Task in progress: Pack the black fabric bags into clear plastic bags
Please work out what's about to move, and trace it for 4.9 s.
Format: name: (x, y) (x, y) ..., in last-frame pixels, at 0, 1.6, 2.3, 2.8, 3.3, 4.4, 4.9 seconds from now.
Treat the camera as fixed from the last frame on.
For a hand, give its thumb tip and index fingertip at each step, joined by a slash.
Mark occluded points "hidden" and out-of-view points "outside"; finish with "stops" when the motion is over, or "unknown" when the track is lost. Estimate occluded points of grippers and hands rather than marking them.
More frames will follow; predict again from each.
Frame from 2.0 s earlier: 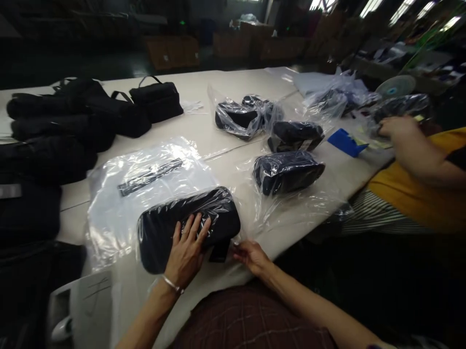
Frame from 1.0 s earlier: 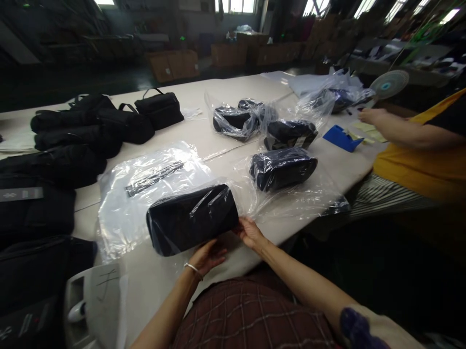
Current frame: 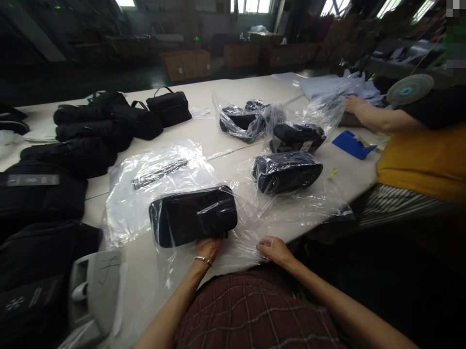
black fabric bag: (194, 215) (189, 212) (185, 204) (181, 202) (172, 206) stops
clear plastic bag: (199, 233) (192, 233) (195, 221) (188, 224) (196, 226) (189, 226) (186, 225)
left hand: (227, 235)/(224, 235) (192, 257)/(187, 243) (212, 223)/(217, 210) (210, 240)/(215, 231) (163, 265)/(149, 258) (193, 251)/(204, 243) (153, 266)/(160, 258)
right hand: (258, 248)/(258, 250) (180, 230)/(157, 228) (223, 188)/(227, 192) (206, 219)/(193, 212) (218, 245)/(206, 239) (199, 244)/(190, 240) (230, 229)/(222, 225)

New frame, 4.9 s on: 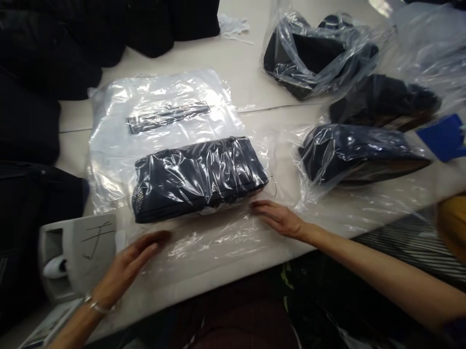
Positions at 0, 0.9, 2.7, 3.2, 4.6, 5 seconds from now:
black fabric bag: (199, 179) (199, 179) (199, 179) (199, 179) (196, 192) (198, 195)
clear plastic bag: (202, 200) (207, 195) (201, 197) (206, 189) (205, 190) (201, 195)
left hand: (156, 247)/(166, 233) (116, 277)/(124, 266) (101, 242)/(106, 223) (105, 210)/(120, 210) (209, 191)/(204, 193) (119, 231)/(116, 237)
right hand: (262, 219)/(252, 211) (298, 216)/(293, 214) (295, 182)/(284, 190) (290, 178)/(280, 189) (240, 225)/(226, 203) (228, 222)/(211, 202)

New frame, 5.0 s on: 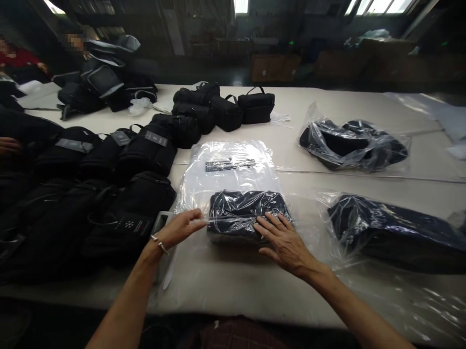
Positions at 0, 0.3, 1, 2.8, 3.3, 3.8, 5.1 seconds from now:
black fabric bag: (249, 216) (247, 217) (248, 218) (266, 204) (258, 208) (250, 211) (252, 218)
clear plastic bag: (249, 218) (247, 220) (248, 221) (266, 205) (256, 209) (247, 213) (254, 219)
left hand: (208, 222)/(202, 226) (203, 216)/(199, 224) (181, 225)/(187, 228) unknown
right hand: (261, 246)/(253, 225) (262, 247)/(253, 227) (264, 246)/(253, 228) (262, 235)/(253, 224) unknown

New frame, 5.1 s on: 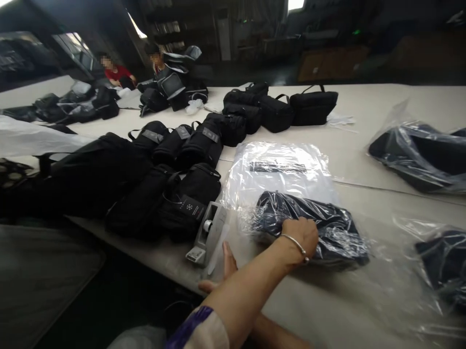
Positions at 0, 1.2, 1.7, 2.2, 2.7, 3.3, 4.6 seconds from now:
black fabric bag: (312, 229) (298, 223) (295, 221) (293, 221) (296, 220) (273, 224) (272, 228)
clear plastic bag: (312, 231) (294, 225) (294, 224) (293, 222) (297, 221) (273, 224) (271, 233)
grey tape dispenser: (211, 235) hidden (306, 348) (378, 303) (375, 300) stops
left hand: (320, 240)/(310, 231) (318, 241)/(306, 229) (317, 236)/(305, 230) (311, 228)/(300, 227) (303, 223)/(298, 211) (287, 233)/(285, 235) (225, 217)/(224, 206)

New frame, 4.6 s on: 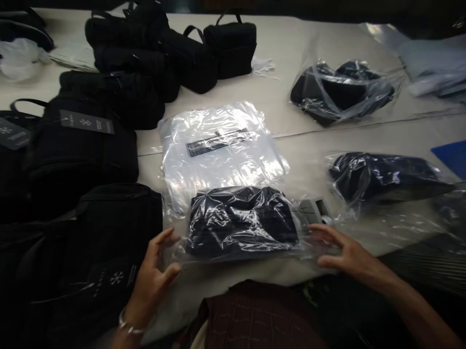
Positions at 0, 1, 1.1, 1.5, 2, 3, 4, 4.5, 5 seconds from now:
clear plastic bag: (242, 233) (242, 255) (242, 255) (245, 257) (242, 251) (239, 245) (248, 241) (246, 243) (245, 234)
left hand: (182, 253)/(174, 233) (168, 308)/(187, 302) (166, 307)/(189, 297) (201, 334)/(214, 320) (274, 279)/(288, 270) (283, 283)/(300, 271) (186, 347)/(197, 301) (174, 298)/(177, 295) (167, 252)/(171, 253)
right hand: (317, 258)/(309, 237) (251, 334)/(239, 271) (286, 338)/(265, 271) (346, 343)/(321, 296) (326, 298)/(317, 298) (329, 295)/(316, 287) (333, 270)/(313, 258) (333, 255)/(318, 248) (328, 229)/(317, 227)

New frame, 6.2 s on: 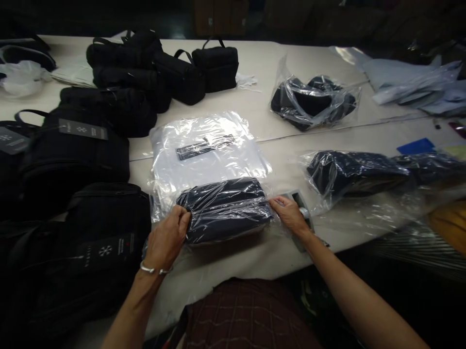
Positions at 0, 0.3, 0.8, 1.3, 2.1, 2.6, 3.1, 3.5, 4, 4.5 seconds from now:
left hand: (187, 215)/(185, 220) (188, 215)/(187, 221) (231, 236)/(232, 221) (243, 234)/(243, 213) (245, 236)/(252, 217) (244, 237)/(252, 217) (250, 241)/(251, 216) (251, 248)/(251, 217) (251, 248)/(251, 218) (253, 243)/(249, 214)
right hand: (269, 199)/(269, 203) (284, 204)/(284, 192) (234, 245)/(229, 217) (316, 226)/(322, 209) (313, 217)/(307, 219) (329, 237)/(326, 243) (325, 223)/(328, 230) (247, 214)/(257, 202) (257, 199)/(238, 180) (295, 179)/(293, 179)

